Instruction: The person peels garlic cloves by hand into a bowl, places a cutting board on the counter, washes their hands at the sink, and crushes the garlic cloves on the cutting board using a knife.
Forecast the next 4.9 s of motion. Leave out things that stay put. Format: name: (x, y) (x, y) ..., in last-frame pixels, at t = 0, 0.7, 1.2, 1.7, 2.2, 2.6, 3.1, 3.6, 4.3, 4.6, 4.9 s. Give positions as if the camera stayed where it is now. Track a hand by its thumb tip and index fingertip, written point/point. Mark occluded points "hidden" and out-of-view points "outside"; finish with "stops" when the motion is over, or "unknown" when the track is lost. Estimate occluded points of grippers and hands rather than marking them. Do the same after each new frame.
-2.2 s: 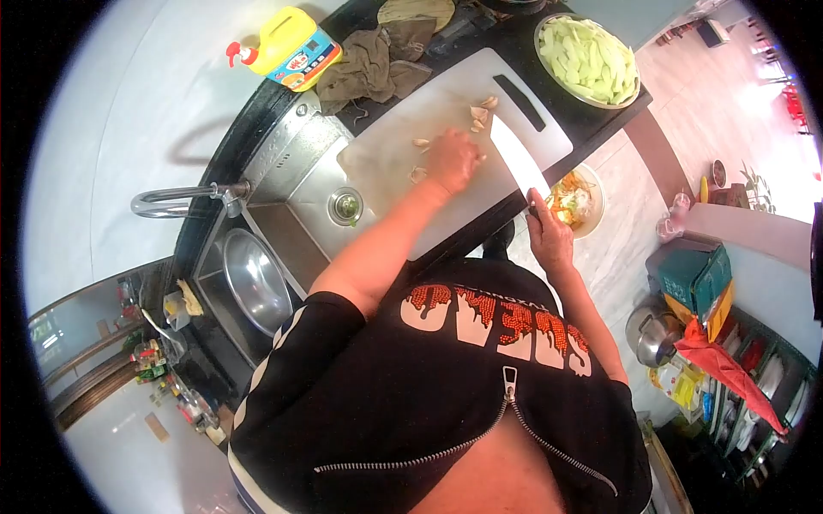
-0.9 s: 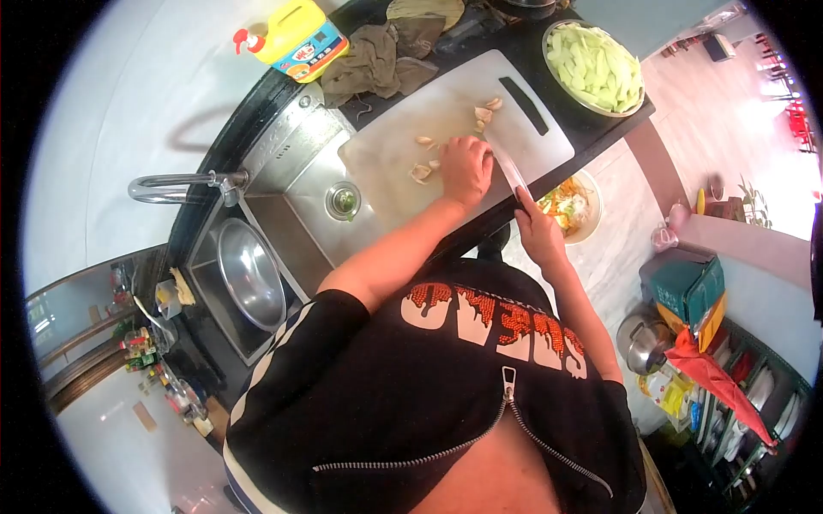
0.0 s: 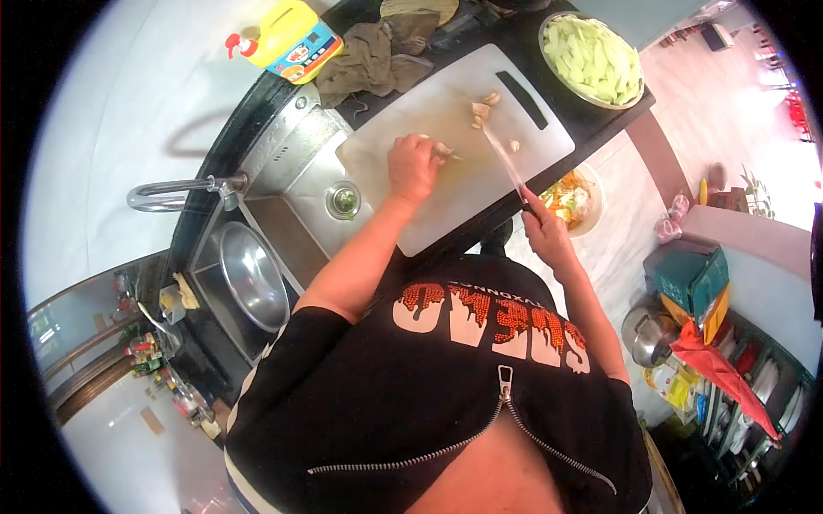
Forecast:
steel kitchen cleaver: (505, 159) (515, 154) (498, 160) (527, 116) (491, 155) (493, 162) (500, 141) (501, 152) (488, 155) (498, 150) (487, 165)
garlic clove with stem: (444, 150) (485, 159) (479, 160) (471, 160) (471, 160) (471, 160) (471, 160) (468, 136) (485, 126) stops
unpeeled garlic clove: (423, 136) (423, 136) (423, 136) (423, 136) (423, 136) (423, 136) (423, 136) (423, 136) (465, 155) (474, 129) (474, 129)
left hand: (437, 159)/(436, 146) (485, 164)/(484, 155) (443, 168)/(444, 155) (426, 163)/(420, 146) (426, 160)/(420, 144) (423, 160)/(416, 146) (464, 174)/(463, 158) (469, 131)/(467, 121) (454, 163)/(457, 157) (423, 159)/(420, 149) (411, 165)/(408, 157)
right hand: (526, 215)/(525, 190) (530, 217)/(533, 190) (514, 214)/(514, 185) (522, 191)/(532, 159) (513, 208)/(508, 174) (513, 218)/(509, 185) (515, 202)/(516, 173) (516, 209)/(519, 180) (511, 205)/(510, 179) (516, 215)/(518, 183) (506, 215)/(503, 186)

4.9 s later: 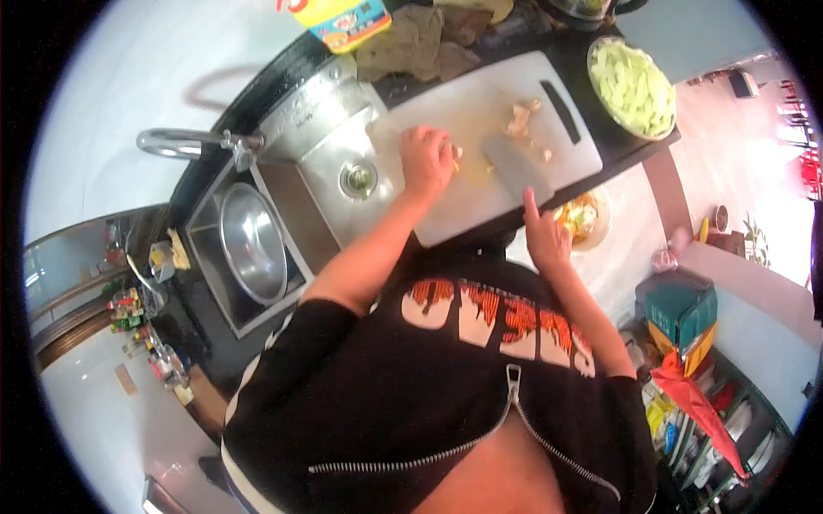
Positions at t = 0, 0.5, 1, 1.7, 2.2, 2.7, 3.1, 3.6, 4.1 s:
steel kitchen cleaver: (518, 168) (524, 157) (535, 168) (512, 193) (526, 171) (513, 169) (580, 133) (517, 159) (509, 171)
plump garlic clove: hidden hidden (500, 156) (456, 154) (500, 167) (499, 168) (498, 170) (498, 170) hidden
left hand: (445, 155)/(444, 146) (459, 151)/(458, 140) (489, 170)/(490, 158) (450, 145)/(446, 137) (495, 176)/(497, 164) (459, 176)/(456, 155) stops
right hand: (528, 221)/(530, 192) (531, 224)/(526, 193) (543, 212)/(540, 187) (536, 242)/(532, 215) (538, 224)/(540, 195) (524, 222)/(524, 193) (542, 201)/(559, 169) (528, 213)/(527, 176) (523, 220)/(524, 190)

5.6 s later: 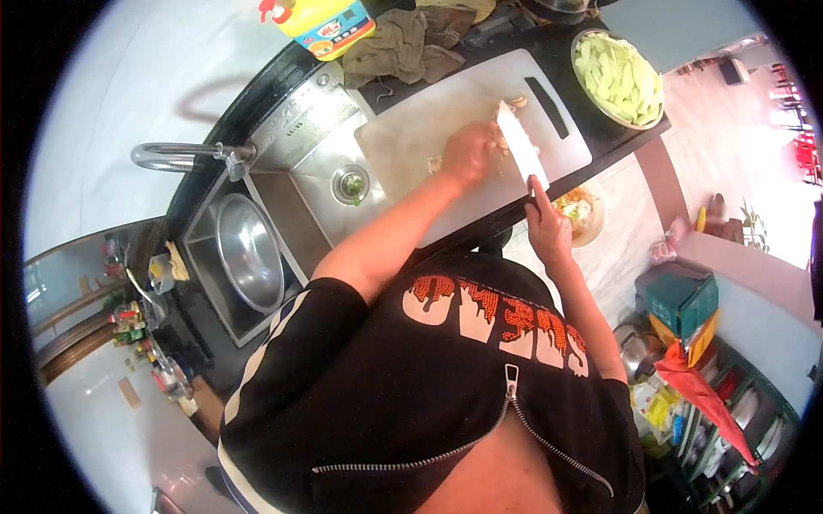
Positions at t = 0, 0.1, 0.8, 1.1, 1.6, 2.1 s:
steel kitchen cleaver: (521, 146) (508, 167) (496, 163) (500, 153) (498, 144) (484, 169)
garlic clove cluster: (435, 163) (438, 163) (463, 166) (465, 167) (465, 167) hidden
left hand: (491, 143)/(492, 131) (466, 144)/(467, 130) (453, 160)/(454, 150) (428, 164)/(426, 155) stops
right hand: (528, 207)/(535, 177) (524, 219)/(524, 189) (517, 216)/(513, 188) (510, 211)/(509, 178) (512, 212)/(512, 178) (509, 218)/(501, 186)

